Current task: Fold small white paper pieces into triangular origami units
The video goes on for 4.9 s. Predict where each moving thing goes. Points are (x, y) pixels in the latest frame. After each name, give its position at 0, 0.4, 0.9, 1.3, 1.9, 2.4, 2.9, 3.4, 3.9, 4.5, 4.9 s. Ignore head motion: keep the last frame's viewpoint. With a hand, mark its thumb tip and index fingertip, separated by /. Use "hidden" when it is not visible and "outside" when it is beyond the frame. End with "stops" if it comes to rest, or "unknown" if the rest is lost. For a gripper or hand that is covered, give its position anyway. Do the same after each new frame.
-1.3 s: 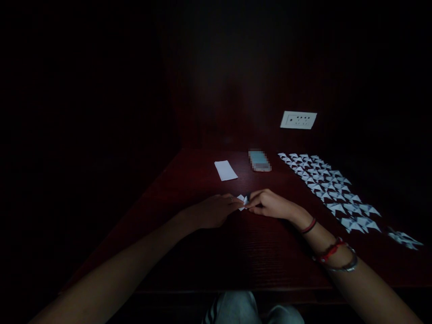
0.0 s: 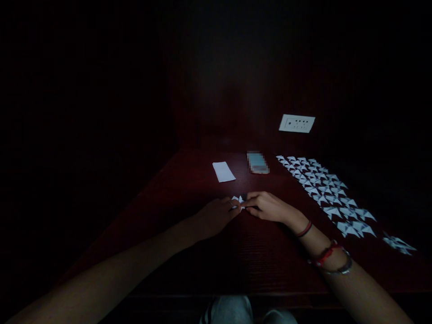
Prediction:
left hand: (233, 216)/(245, 210) (230, 215)/(243, 210) (224, 202)/(240, 198) (226, 208)/(240, 205) (228, 211)/(242, 208) (228, 211)/(240, 208) (228, 213)/(240, 207) (227, 210)/(243, 204) stops

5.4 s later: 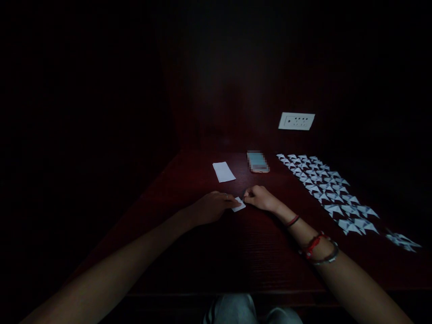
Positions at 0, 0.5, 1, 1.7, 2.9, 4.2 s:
left hand: (226, 207)/(243, 205) (225, 207)/(243, 204) (219, 206)/(241, 204) (221, 204)/(241, 205) (221, 207)/(240, 204) (221, 215)/(243, 208)
right hand: (246, 199)/(245, 202) (246, 199)/(246, 202) (249, 202)/(240, 202) (249, 206)/(239, 206) (246, 206)/(242, 204) (246, 208)/(243, 212)

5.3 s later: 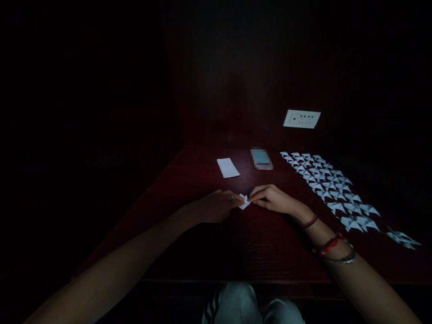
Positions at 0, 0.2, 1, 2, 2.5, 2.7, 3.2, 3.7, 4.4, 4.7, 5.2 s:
left hand: (229, 209)/(248, 204) (229, 209)/(248, 204) (230, 208)/(248, 204) (231, 207)/(246, 203) (232, 205)/(247, 203) (233, 205)/(247, 203) (235, 206)/(245, 203) (236, 207)/(244, 205) (239, 203)/(241, 203) (236, 208)/(242, 208) (236, 224)/(246, 204)

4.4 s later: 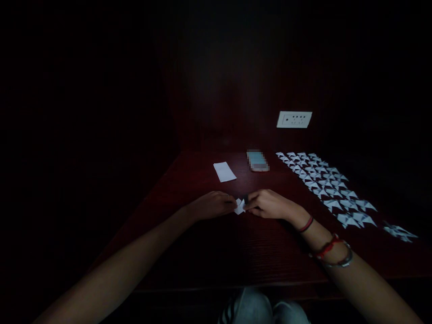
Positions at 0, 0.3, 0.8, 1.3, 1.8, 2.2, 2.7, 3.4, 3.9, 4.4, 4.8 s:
left hand: (235, 207)/(238, 207) (232, 213)/(239, 212) (232, 228)/(242, 208) (234, 208)/(242, 196) (237, 206)/(242, 202) (236, 202)/(237, 202) (231, 196)/(233, 192) (234, 208)/(243, 206) (234, 213)/(246, 209) (235, 216)/(247, 209) (235, 218)/(249, 210)
right hand: (252, 211)/(244, 213) (253, 210)/(243, 211) (258, 208)/(249, 210) (255, 205)/(247, 205) (250, 208)/(246, 207) (249, 202)/(244, 201) (246, 201)/(246, 193) (251, 208)/(244, 206) (248, 208)/(244, 210) (246, 204)/(245, 206) (247, 204)/(245, 206)

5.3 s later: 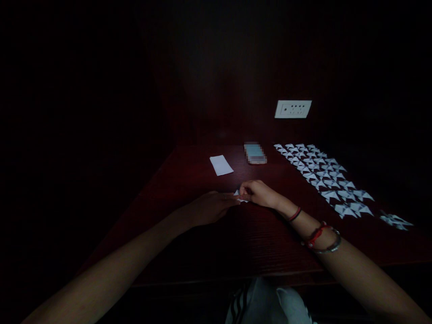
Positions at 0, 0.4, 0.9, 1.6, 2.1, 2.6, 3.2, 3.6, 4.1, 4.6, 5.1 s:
left hand: (229, 209)/(244, 203) (227, 210)/(242, 203) (225, 207)/(241, 203) (223, 207)/(240, 203) (223, 205)/(240, 203) (225, 206)/(240, 203) (224, 207)/(241, 203) (222, 207)/(241, 204) (221, 207)/(240, 205) (223, 206)/(240, 204) (222, 203)/(241, 203)
right hand: (242, 198)/(241, 198) (246, 199)/(245, 198) (247, 197)/(242, 200) (253, 204)/(241, 203) (254, 204)/(243, 205) (254, 202)/(243, 204) (253, 200)/(242, 202) (252, 199)/(241, 200) (253, 198)/(243, 200) (254, 201)/(242, 205) (249, 199)/(239, 197)

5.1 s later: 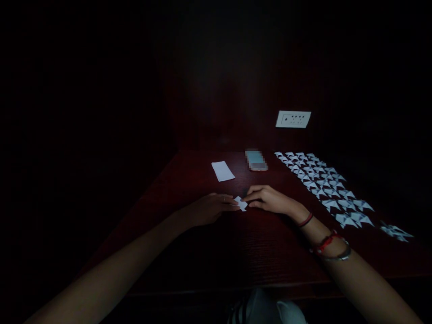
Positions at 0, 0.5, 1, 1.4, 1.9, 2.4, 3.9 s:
right hand: (251, 206)/(241, 203) (249, 207)/(241, 203) (249, 208)/(241, 203) (247, 206)/(243, 206) (243, 203)/(242, 204) (244, 202)/(242, 204) (248, 201)/(240, 203)

